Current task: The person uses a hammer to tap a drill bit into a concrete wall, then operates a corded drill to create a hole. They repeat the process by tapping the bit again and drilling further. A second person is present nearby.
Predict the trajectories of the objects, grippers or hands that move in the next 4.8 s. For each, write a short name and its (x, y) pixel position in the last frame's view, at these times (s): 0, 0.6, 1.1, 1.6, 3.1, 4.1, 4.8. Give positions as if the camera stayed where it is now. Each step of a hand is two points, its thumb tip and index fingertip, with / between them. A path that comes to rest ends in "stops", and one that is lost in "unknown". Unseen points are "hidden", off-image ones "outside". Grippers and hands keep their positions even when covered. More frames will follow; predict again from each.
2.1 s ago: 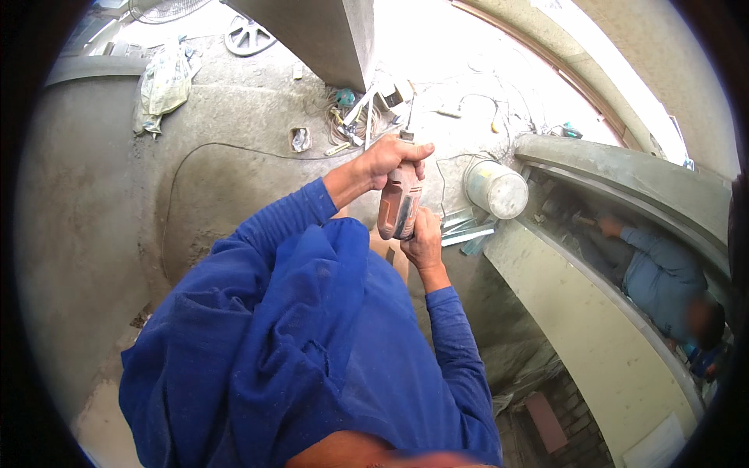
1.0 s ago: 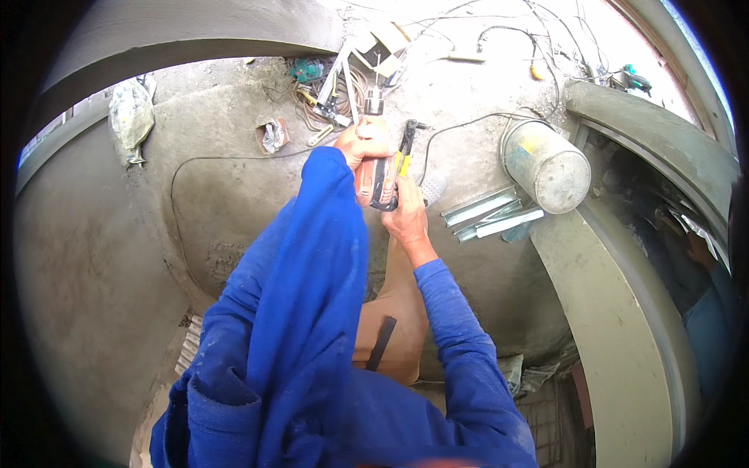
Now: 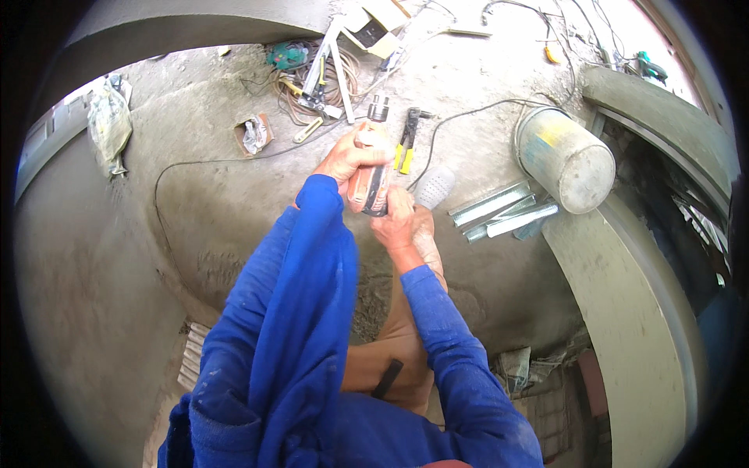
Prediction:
orange corded drill: (371, 173) (380, 171) (373, 167) (346, 140) (376, 176) (518, 211) (513, 260)
claw hammer: hidden hidden hidden hidden (661, 196) (564, 270) (583, 341)
left hand: (386, 146)/(387, 136) (395, 118)/(389, 133) (386, 168)/(381, 144) (353, 160)/(342, 140) (391, 192)/(377, 157) (533, 257)/(516, 189) (508, 316)/(501, 233)
right hand: (377, 206)/(383, 186) (404, 210)/(403, 186) (390, 213)/(393, 190) (394, 147)/(406, 140) (656, 216)/(658, 212) (536, 277)/(544, 246) (554, 372)/(561, 336)

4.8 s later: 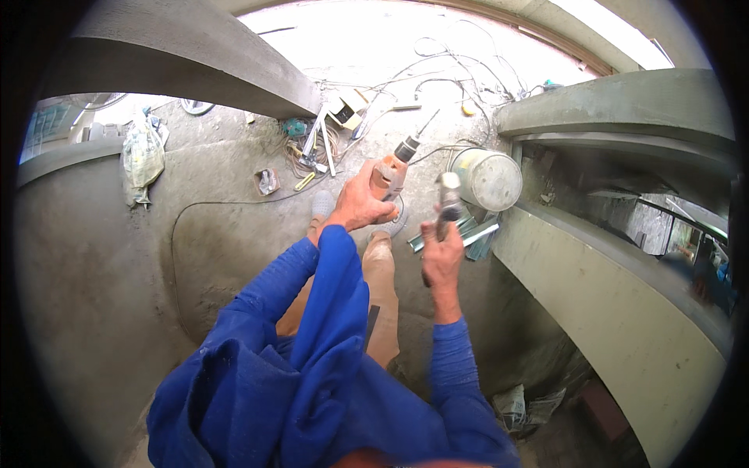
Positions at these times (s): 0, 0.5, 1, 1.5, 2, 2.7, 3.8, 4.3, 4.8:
orange corded drill: (389, 178) (388, 179) (386, 184) (388, 189) (379, 189) (374, 192) (364, 191) (358, 190) (366, 194)
claw hammer: (447, 214) (433, 204) (438, 201) (447, 203) (445, 217) (409, 224) (467, 192) (477, 197) (479, 218)
left hand: (395, 206)/(383, 171) (397, 202)/(381, 165) (399, 213)/(382, 170) (400, 213)/(382, 176) (389, 219)/(377, 177) (384, 223)/(371, 178) (374, 217)/(355, 178) (371, 219)/(352, 176) (375, 223)/(359, 181)
right hand: (424, 221)/(433, 216) (425, 203)/(427, 203) (428, 198)/(433, 198) (435, 205)/(428, 206) (421, 212)/(425, 219) (391, 218)/(402, 211) (431, 203)/(432, 200) (435, 196)/(428, 204) (424, 207)/(425, 203)

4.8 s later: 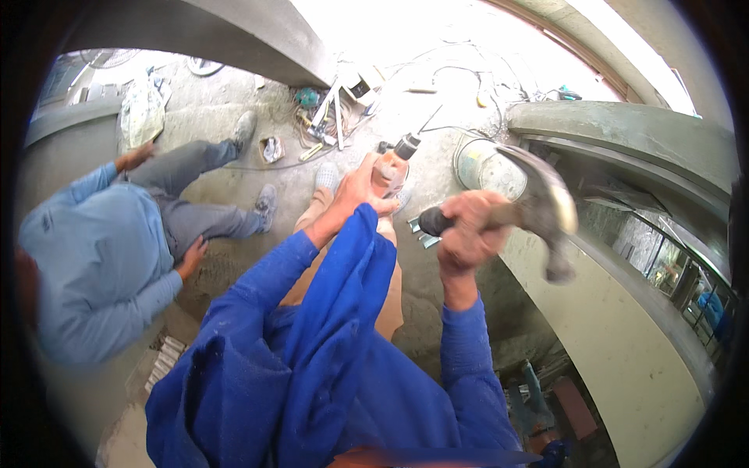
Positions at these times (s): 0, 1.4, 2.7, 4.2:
orange corded drill: (390, 174) (387, 210) (358, 204) (284, 182)
claw hammer: (506, 215) (424, 233) (393, 229) (325, 208)
left hand: (396, 204)/(383, 161) (402, 161)/(395, 177) (369, 147)/(363, 163) (292, 128)/(291, 133)
right hand: (457, 198)/(457, 194) (410, 246)/(417, 235) (380, 250)/(390, 227) (313, 231)/(325, 211)

